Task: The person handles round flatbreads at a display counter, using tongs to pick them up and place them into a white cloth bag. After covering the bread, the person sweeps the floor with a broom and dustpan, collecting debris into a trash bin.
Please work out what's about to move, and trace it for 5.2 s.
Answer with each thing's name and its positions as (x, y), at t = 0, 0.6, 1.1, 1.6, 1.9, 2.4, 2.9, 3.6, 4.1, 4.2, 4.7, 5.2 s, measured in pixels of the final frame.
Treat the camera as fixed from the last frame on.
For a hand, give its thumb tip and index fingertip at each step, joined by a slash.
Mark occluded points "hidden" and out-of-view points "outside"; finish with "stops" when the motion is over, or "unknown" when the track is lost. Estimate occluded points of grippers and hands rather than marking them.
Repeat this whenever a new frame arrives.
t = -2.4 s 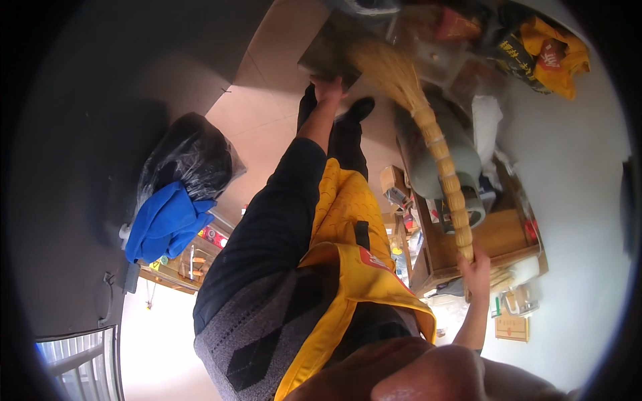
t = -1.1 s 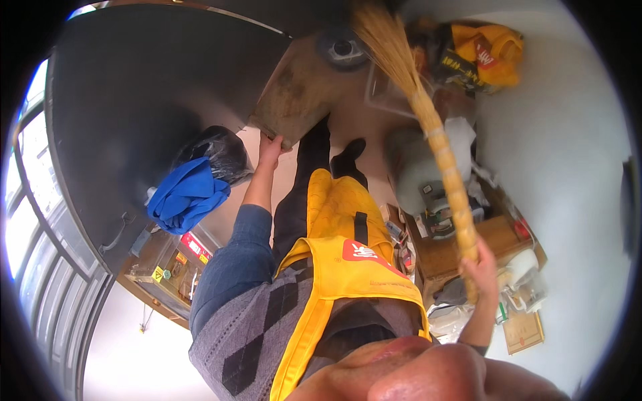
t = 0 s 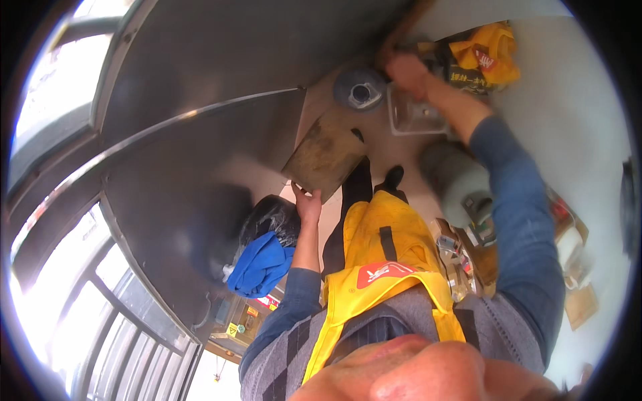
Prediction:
flat metal dustpan: (325, 155) (319, 101) (348, 69) (349, 66) (349, 63) (349, 63) (349, 63) hidden hidden hidden hidden hidden
blue plastic water jug: (359, 89) (369, 92) (370, 100) (366, 93) (362, 93) (362, 93) (362, 93) hidden hidden hidden hidden hidden
grey metal door with barred window: (176, 221) (176, 221) (176, 221) (176, 221) (176, 221) (176, 221) (198, 221) (354, 266) (454, 168) (446, 189) (470, 163) (479, 154)
stool with blue legs and white seat: hidden hidden hidden hidden hidden hidden hidden hidden hidden (385, 307) (383, 291) (379, 285)
left hand: (319, 188)/(296, 179) (320, 124)/(298, 110) (354, 72)/(349, 54) (340, 81)/(334, 69) (341, 197)/(336, 189) (229, 331)/(225, 317) (214, 296)/(212, 285) (321, 301)/(317, 298) (278, 290)/(275, 283) (272, 290)/(270, 283) (263, 300)/(263, 294) (252, 310)/(251, 303)
right hand: (394, 71)/(391, 67) (385, 113)/(383, 108) (371, 123)/(369, 119) (372, 115)/(370, 109) (383, 161)/(375, 149) (434, 218)/(432, 209) (368, 288)/(364, 280) (358, 400)/(371, 397) (505, 363)/(519, 325) (502, 340)/(511, 314) (364, 297)/(367, 293) (374, 281)/(373, 279)

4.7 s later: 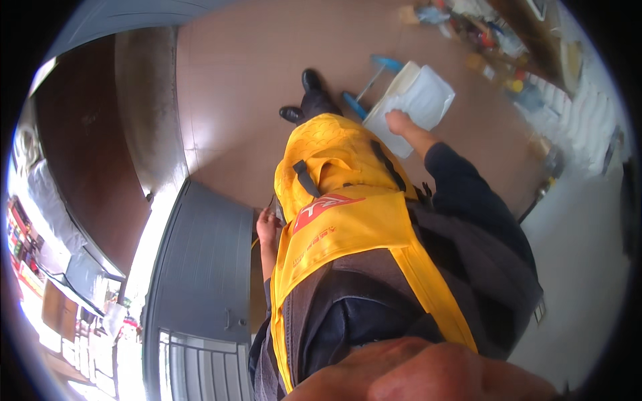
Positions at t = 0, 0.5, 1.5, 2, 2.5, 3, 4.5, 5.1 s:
stool with blue legs and white seat: (406, 102) (403, 111) (343, 82) (296, 56) (201, 61) (195, 65) hidden hidden
left hand: (272, 211)/(270, 205) (260, 228)/(256, 222) (198, 206)/(198, 202) (185, 209)/(186, 204) (160, 204)/(162, 199) (168, 185)/(171, 181) (135, 162)/(132, 161) (121, 146)/(119, 144)
right hand: (391, 124)/(391, 119) (392, 108)/(392, 109) (330, 96)/(333, 95) (272, 95)/(278, 92) (185, 96)/(192, 96) (200, 78)/(208, 76) (140, 44)/(142, 42) (179, 25)/(185, 21)

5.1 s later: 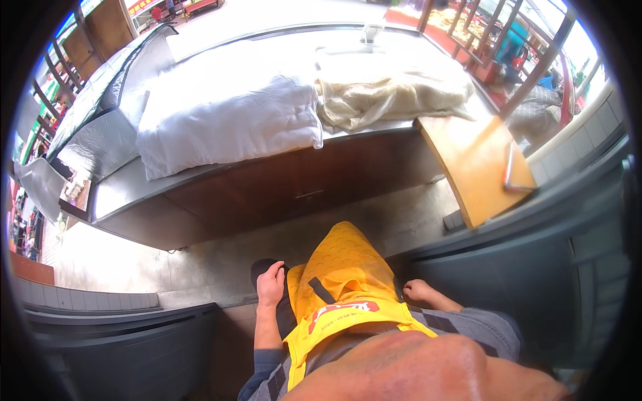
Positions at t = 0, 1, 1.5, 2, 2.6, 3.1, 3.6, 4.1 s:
white quilt cover with cream lining: (231, 115) (231, 115) (231, 115) (231, 115) (231, 115) (239, 134) (240, 93) (308, 101)
right hand: (402, 289)/(403, 289) (359, 250)/(360, 249) (353, 250)/(354, 248) (357, 251)/(358, 249) (349, 241)/(349, 239) (318, 189)/(316, 186) (204, 89)/(216, 57) (313, 46)/(321, 51)

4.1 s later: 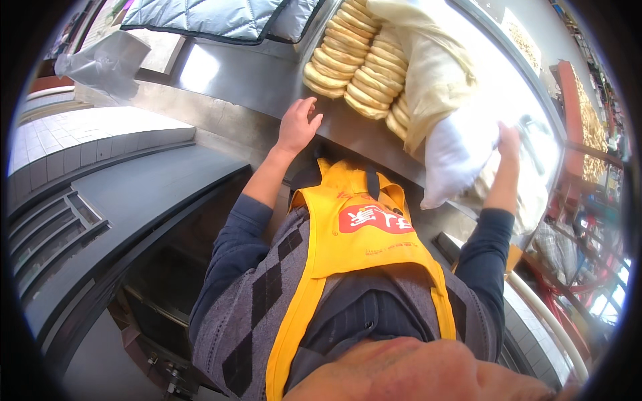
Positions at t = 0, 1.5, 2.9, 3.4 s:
white quilt cover with cream lining: (451, 110) (446, 110) (446, 110) (431, 93)
round flatbread: hidden (377, 71) (360, 78) (305, 133)
left hand: (322, 115)/(317, 101) (382, 59)/(376, 55) (344, 77)/(347, 67) (287, 135)/(296, 119)
right hand: (500, 115)/(499, 117) (393, 89)/(392, 87) (438, 81)/(441, 78) (417, 59)/(413, 52)

